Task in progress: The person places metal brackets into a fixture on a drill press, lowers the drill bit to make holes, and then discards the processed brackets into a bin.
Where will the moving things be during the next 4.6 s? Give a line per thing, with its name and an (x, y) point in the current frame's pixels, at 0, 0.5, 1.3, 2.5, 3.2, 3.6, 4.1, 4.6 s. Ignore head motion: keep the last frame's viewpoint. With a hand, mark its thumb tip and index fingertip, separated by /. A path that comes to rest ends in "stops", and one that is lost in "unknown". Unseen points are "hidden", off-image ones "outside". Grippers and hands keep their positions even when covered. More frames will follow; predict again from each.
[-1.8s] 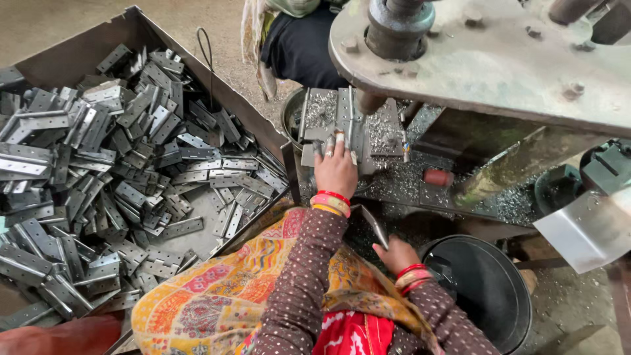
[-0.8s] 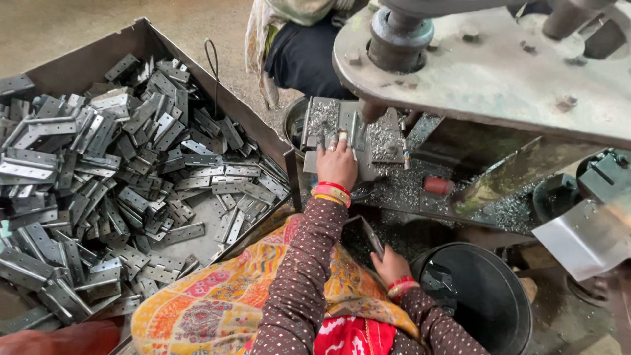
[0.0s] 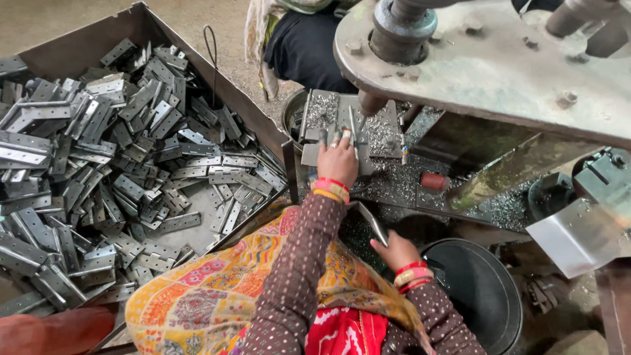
perforated steel hinge bracket: (352, 124) (364, 150) (353, 140) (348, 137) (352, 132) (349, 128) (348, 123) (347, 120)
left hand: (351, 153)/(350, 155) (363, 165)/(362, 162) (354, 157)/(347, 149) (350, 153)/(343, 147) (352, 148)/(347, 146) (346, 154)/(344, 150) stops

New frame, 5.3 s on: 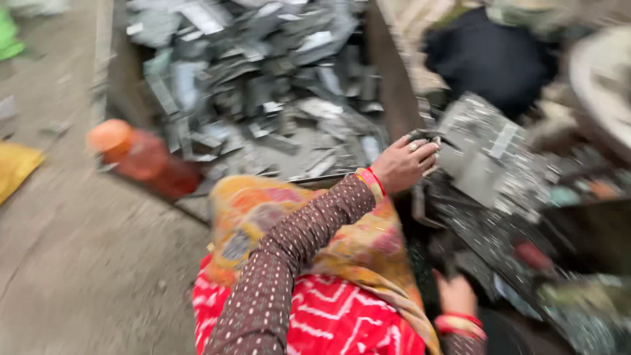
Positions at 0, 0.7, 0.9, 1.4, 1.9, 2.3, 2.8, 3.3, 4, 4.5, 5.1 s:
bent steel drill feed lever: (446, 254) (475, 267) (460, 260) (453, 255) (452, 256) (450, 255) (448, 255) (442, 255) (454, 253) stops
perforated steel hinge bracket: hidden hidden hidden hidden (388, 142) (491, 184) (490, 180) (495, 174) (494, 174) (496, 173) (499, 167)
left hand: (421, 169)/(429, 158) (218, 113)/(208, 107) (297, 106)/(289, 99) (368, 166)/(367, 163) (378, 152)/(377, 154) (470, 213)/(489, 200) (479, 199)/(477, 183) (481, 197)/(479, 178) (481, 197)/(479, 181) (481, 200)/(478, 189) (486, 184)/(484, 174)
right hand: (434, 270)/(442, 282) (462, 282)/(475, 290) (451, 278)/(461, 284) (444, 275)/(455, 282) (443, 278)/(453, 284) (442, 276)/(452, 282) (439, 276)/(450, 284) (433, 273)/(440, 281) (444, 273)/(455, 280) (443, 268)/(458, 276) (444, 268)/(456, 278)

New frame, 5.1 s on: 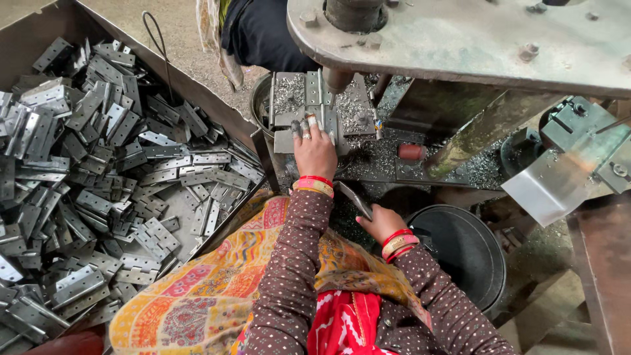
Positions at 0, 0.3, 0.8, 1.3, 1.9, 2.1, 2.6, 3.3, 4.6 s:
bent steel drill feed lever: (356, 200) (352, 208) (352, 210) (355, 203) (354, 205) (352, 211) (353, 210) (353, 200) (354, 213)
perforated steel hinge bracket: (319, 90) (319, 90) (316, 85) (317, 79) (314, 73) hidden hidden hidden hidden
perforated steel hinge bracket: (322, 121) (319, 118) (320, 118) (324, 111) (322, 104) (321, 103) (321, 94) (335, 151) (328, 131)
left hand: (324, 140)/(318, 133) (321, 134)/(315, 131) (320, 139)/(314, 129) (323, 132)/(319, 128) (322, 128)/(318, 125) (321, 128)/(317, 125) (321, 121)/(319, 120) (332, 175)/(331, 159) (330, 142)/(318, 133)
right hand: (359, 219)/(373, 218) (355, 225)/(366, 222) (354, 224)/(365, 223) (358, 222)/(373, 221) (358, 223)/(372, 222) (356, 227)/(366, 227) (355, 227)/(366, 225) (357, 222)/(373, 219) (357, 231)/(368, 231)

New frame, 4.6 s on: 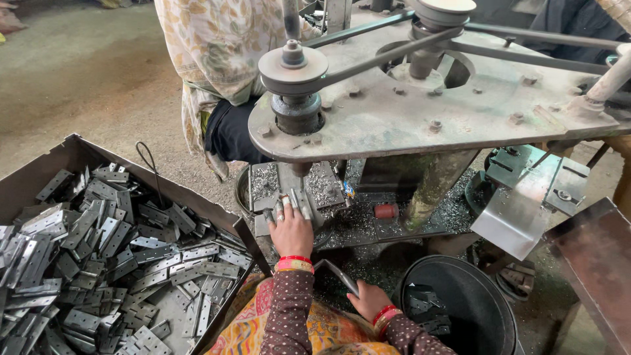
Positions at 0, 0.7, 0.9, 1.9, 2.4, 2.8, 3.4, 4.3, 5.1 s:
bent steel drill feed lever: (342, 277) (339, 262) (340, 265) (340, 272) (342, 276) (342, 264) (338, 268) (342, 266) (347, 260)
perforated steel hinge bracket: (301, 205) (302, 204) (300, 206) (294, 196) (296, 189) (293, 184) stops
left hand: (303, 215)/(292, 208) (310, 217)/(298, 218) (308, 225)/(297, 215) (298, 218)/(292, 214) (299, 207)/(296, 206) (295, 208)/(294, 210) (300, 201)/(296, 202) (161, 344)/(140, 335) (151, 342)/(143, 348)
right hand: (348, 295)/(359, 293) (347, 283)/(360, 277) (347, 285)/(361, 279) (346, 288)/(357, 287) (344, 290)/(357, 288) (349, 286)/(364, 282) (348, 289)/(361, 286) (348, 284)/(361, 276) (352, 280)/(365, 274)

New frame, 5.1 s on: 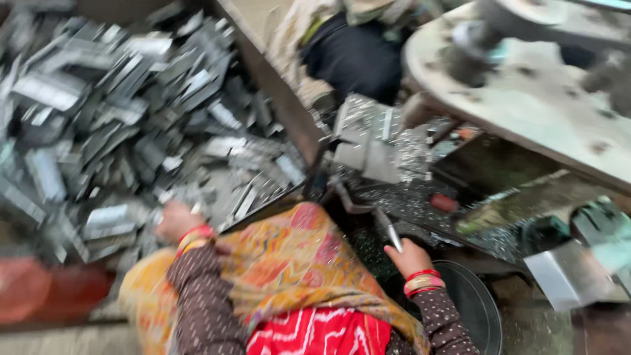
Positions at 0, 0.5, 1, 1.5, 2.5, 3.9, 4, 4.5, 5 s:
bent steel drill feed lever: (388, 229) (382, 234) (385, 235) (383, 235) (386, 232) (374, 237) (378, 230) (376, 239) (374, 241)
perforated steel hinge bracket: hidden (190, 211) (263, 181) (385, 169) (385, 160) (383, 149) (384, 147) (386, 143) (387, 135)
left hand: (187, 210)/(179, 211) (191, 219)/(185, 218) (263, 188)/(256, 182) (383, 195)/(382, 172) (382, 181)/(374, 166) (380, 167)/(375, 162) (378, 165)/(375, 161) (380, 162)/(376, 153) (379, 158)/(375, 155)
right hand: (387, 247)/(399, 248) (383, 254)/(394, 254) (385, 256)/(396, 256) (384, 257)/(395, 257) (386, 254)/(399, 255) (372, 253)/(385, 256) (379, 252)/(392, 255) (373, 255)/(384, 257) (372, 257)/(382, 261)

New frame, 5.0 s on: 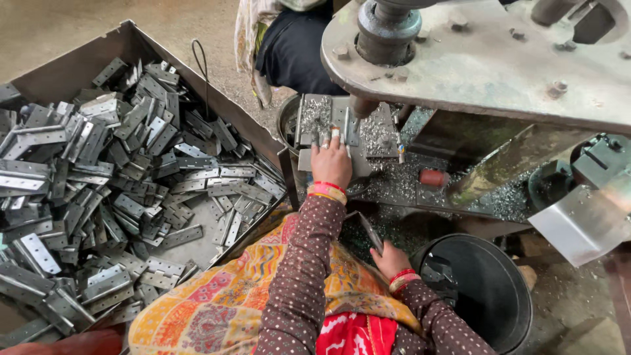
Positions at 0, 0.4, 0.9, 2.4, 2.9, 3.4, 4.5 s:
perforated steel hinge bracket: (346, 126) (350, 118) (351, 149) (353, 158) (349, 147) (347, 146) (345, 144)
left hand: (344, 152)/(341, 149) (349, 146)/(346, 146) (353, 182)/(350, 167) (354, 182)/(348, 167) (352, 166)/(346, 155) (357, 159)/(344, 154) (347, 160)/(343, 151)

